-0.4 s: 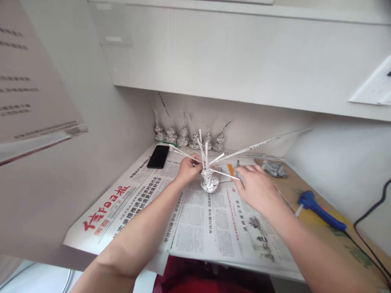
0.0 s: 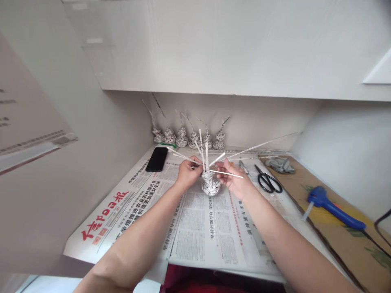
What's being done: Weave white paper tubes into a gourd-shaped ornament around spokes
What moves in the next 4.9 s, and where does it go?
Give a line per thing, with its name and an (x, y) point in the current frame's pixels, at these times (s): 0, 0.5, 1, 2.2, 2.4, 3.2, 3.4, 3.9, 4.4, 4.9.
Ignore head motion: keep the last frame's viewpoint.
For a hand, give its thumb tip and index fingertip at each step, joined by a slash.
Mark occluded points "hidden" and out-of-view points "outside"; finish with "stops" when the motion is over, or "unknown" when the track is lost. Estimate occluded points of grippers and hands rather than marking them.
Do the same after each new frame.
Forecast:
woven paper gourd with spokes: (210, 182) (215, 186) (215, 184) (219, 181) stops
left hand: (205, 167)/(202, 166) (214, 172)/(213, 175) (215, 171)/(213, 173) (220, 176)/(220, 171) (218, 175)/(217, 173) (215, 173)/(215, 172) stops
right hand: (221, 161)/(216, 165) (219, 177)/(217, 175) (215, 173)/(218, 174) (220, 172)/(221, 172) (217, 174)/(220, 174) (219, 169)/(220, 171) (218, 170)/(219, 171) (219, 171)/(221, 171) (219, 169)/(220, 170) (217, 172)/(221, 171)

